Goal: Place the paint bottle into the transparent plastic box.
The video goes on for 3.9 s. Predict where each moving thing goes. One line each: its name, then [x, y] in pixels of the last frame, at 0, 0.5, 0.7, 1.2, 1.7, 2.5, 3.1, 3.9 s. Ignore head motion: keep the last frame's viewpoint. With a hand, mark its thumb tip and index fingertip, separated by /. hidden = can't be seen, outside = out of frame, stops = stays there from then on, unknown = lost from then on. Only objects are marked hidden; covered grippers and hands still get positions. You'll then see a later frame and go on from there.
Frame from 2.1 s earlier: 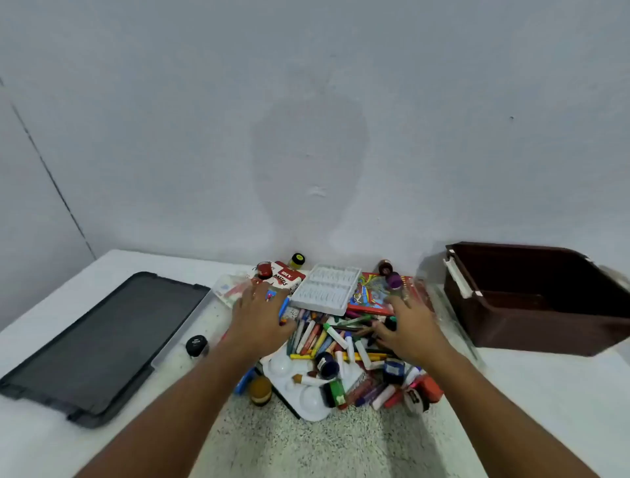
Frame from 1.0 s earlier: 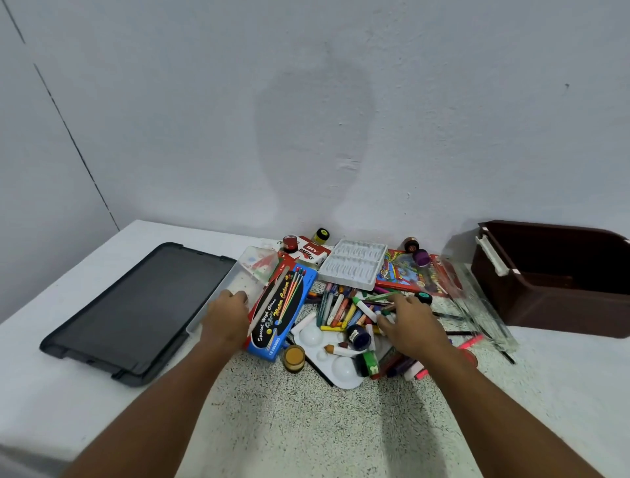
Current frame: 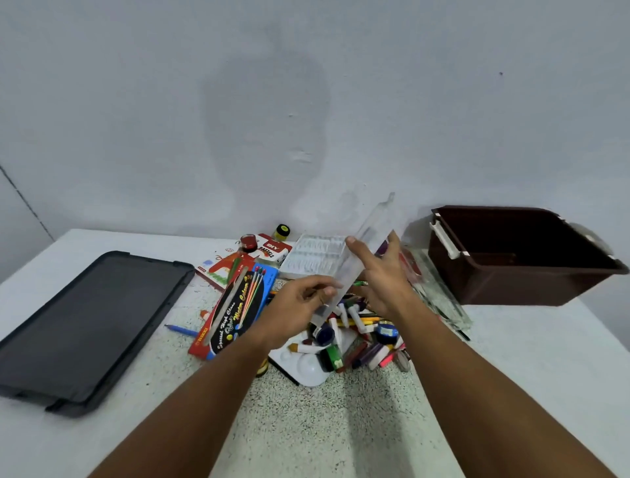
transparent plastic box: [356, 258] [383, 251] [401, 260] [410, 309] [375, 399] [362, 414] [372, 419] [372, 419]
orange paint bottle: [425, 345] [425, 345] [425, 345] [425, 345] [425, 345] [425, 345] [425, 345] [444, 377]
left hand: [334, 289]/[343, 284] [307, 318]/[310, 292] [311, 316]/[313, 288] [342, 379]/[339, 292] [318, 441]/[309, 357] [310, 455]/[300, 380] [317, 456]/[305, 380] [317, 456]/[307, 381]
right hand: [346, 241]/[376, 225] [368, 233]/[411, 207] [395, 244]/[421, 223] [413, 304]/[409, 287] [444, 431]/[429, 357] [428, 447]/[419, 376] [430, 355]/[421, 320] [444, 400]/[440, 365]

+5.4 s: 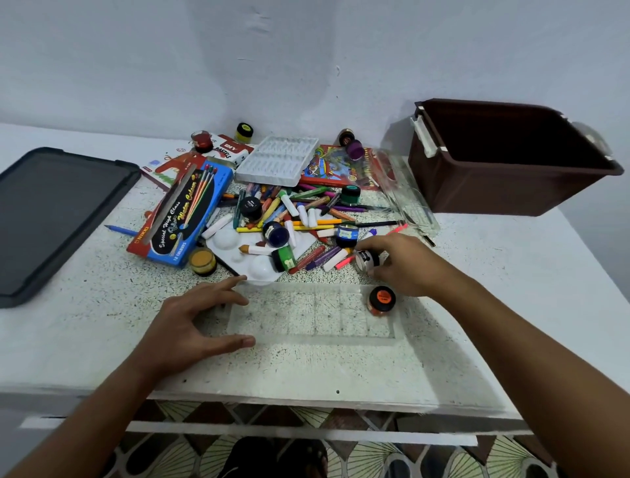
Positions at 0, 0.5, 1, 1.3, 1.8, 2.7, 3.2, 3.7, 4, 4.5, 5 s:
white paint bottle: [366, 260] [385, 272] [387, 322] stops
light green paint bottle: [282, 259] [282, 259] [282, 259] [282, 259] [282, 259] [304, 255] [357, 290] [357, 299] stops
right hand: [365, 267]/[354, 245] [374, 291]/[368, 254] [384, 336]/[364, 311] [403, 328]/[373, 322] [379, 329]/[369, 323] [293, 263]/[283, 231] [355, 303]/[345, 272] [358, 319]/[350, 286] [359, 317]/[352, 288] [348, 245]/[352, 215] [343, 240]/[347, 226]

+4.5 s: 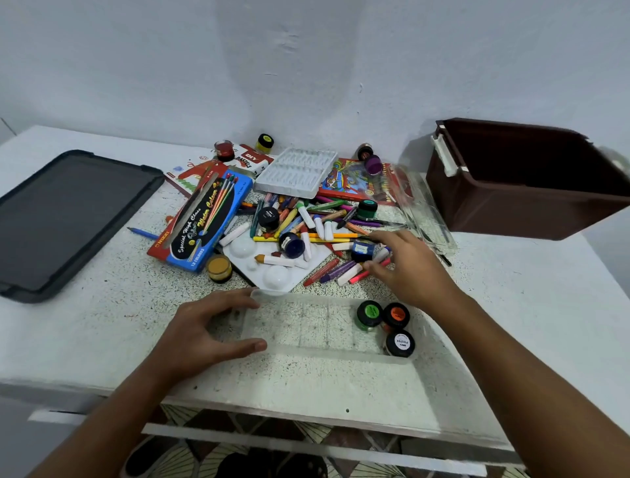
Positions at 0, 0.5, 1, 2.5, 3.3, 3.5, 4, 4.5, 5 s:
light blue paint bottle: [362, 250] [364, 249] [376, 327] [369, 334] stops
ochre yellow paint bottle: [219, 269] [219, 269] [219, 269] [221, 270] [345, 303] stops
left hand: [263, 351]/[261, 308] [264, 351]/[262, 308] [264, 352]/[263, 306] [225, 296]/[224, 256] [351, 319]/[350, 285] [350, 326]/[352, 294] [349, 326]/[350, 300] [317, 265]/[320, 242] [293, 243]/[288, 225]
right hand: [364, 260]/[368, 230] [359, 255]/[364, 241] [377, 342]/[365, 316] [372, 366]/[373, 299] [379, 363]/[381, 291] [380, 363]/[382, 290] [378, 362]/[378, 294] [381, 364]/[377, 293] [381, 358]/[375, 289]

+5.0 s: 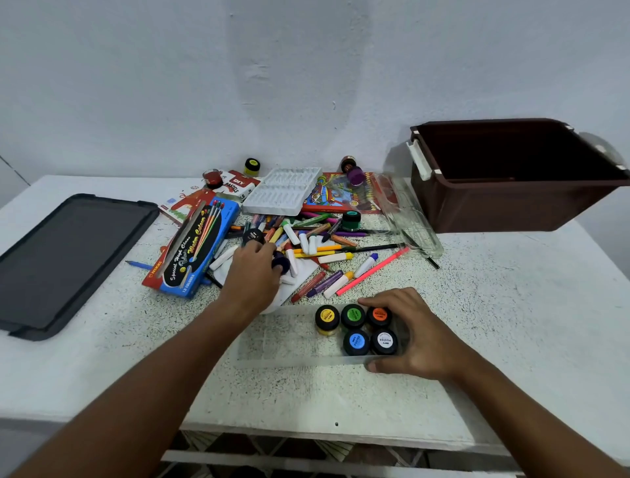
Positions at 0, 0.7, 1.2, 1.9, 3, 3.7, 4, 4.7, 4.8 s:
dark blue paint bottle: [280, 263] [309, 316] [322, 339] [328, 343] stops
black paint bottle: [254, 238] [254, 238] [254, 238] [254, 238] [255, 238] [298, 299] [300, 317] stops
left hand: [278, 261]/[273, 244] [335, 350]/[324, 305] [338, 362]/[343, 323] [340, 355]/[339, 331] [260, 245]/[257, 219] [307, 312]/[311, 288] [305, 334]/[314, 306] [302, 340]/[308, 312] [298, 344]/[309, 315]

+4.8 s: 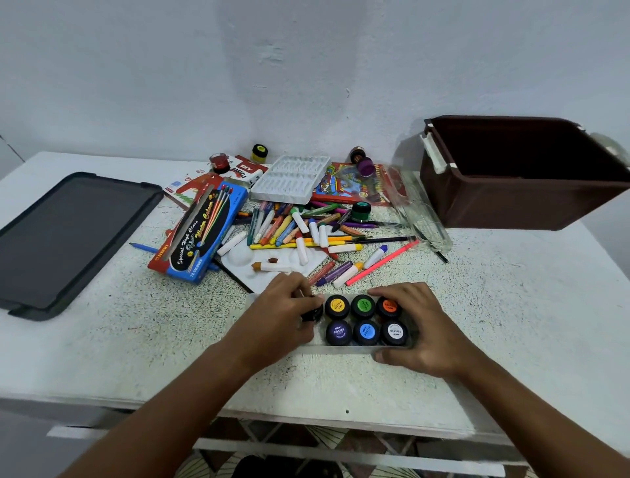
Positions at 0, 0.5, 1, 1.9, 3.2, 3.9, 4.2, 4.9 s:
dark green paint bottle: [360, 211] [360, 211] [362, 211] [317, 261] [311, 333] stops
left hand: [307, 332]/[320, 304] [264, 320]/[269, 287] [236, 336]/[246, 298] [236, 351]/[249, 295] [236, 349]/[246, 300] [234, 232]/[237, 227] [229, 189]/[232, 179] [227, 161]/[226, 153]
right hand: [373, 356]/[369, 291] [374, 295]/[365, 266] [376, 218]/[356, 188] [317, 273]/[303, 249] [312, 341]/[294, 324] [320, 353]/[320, 299] [320, 354]/[317, 297] [322, 349]/[322, 290]

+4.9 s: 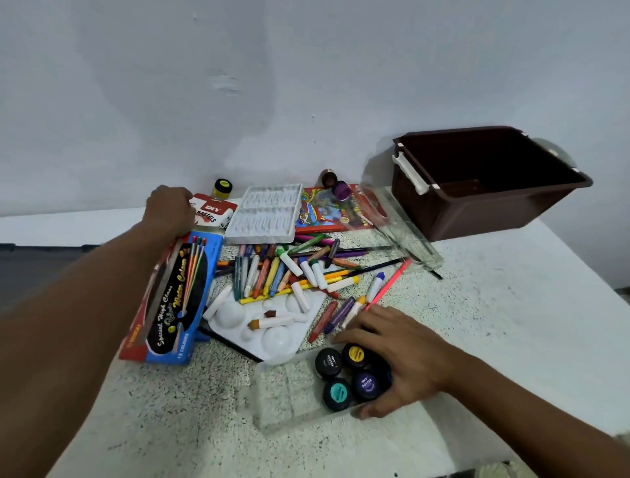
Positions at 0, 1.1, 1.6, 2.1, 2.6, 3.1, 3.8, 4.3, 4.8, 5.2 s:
purple paint bottle: [341, 190] [341, 190] [341, 190] [341, 190] [341, 190] [339, 185] [307, 277] [307, 398] [307, 404] [307, 406]
left hand: [190, 204]/[186, 194] [311, 384]/[312, 346] [306, 396]/[310, 353] [311, 400]/[308, 351] [253, 390]/[257, 372] [247, 381]/[251, 368] [254, 392]/[256, 365] [268, 446]/[259, 350] [260, 435]/[262, 357] [247, 394]/[255, 359]
right hand: [357, 414]/[335, 340] [358, 416]/[336, 339] [358, 416]/[335, 339] [359, 417]/[334, 338] [336, 280]/[327, 259] [336, 189]/[337, 176] [302, 297]/[292, 269] [312, 413]/[279, 388] [313, 409]/[281, 394] [310, 409]/[281, 398]

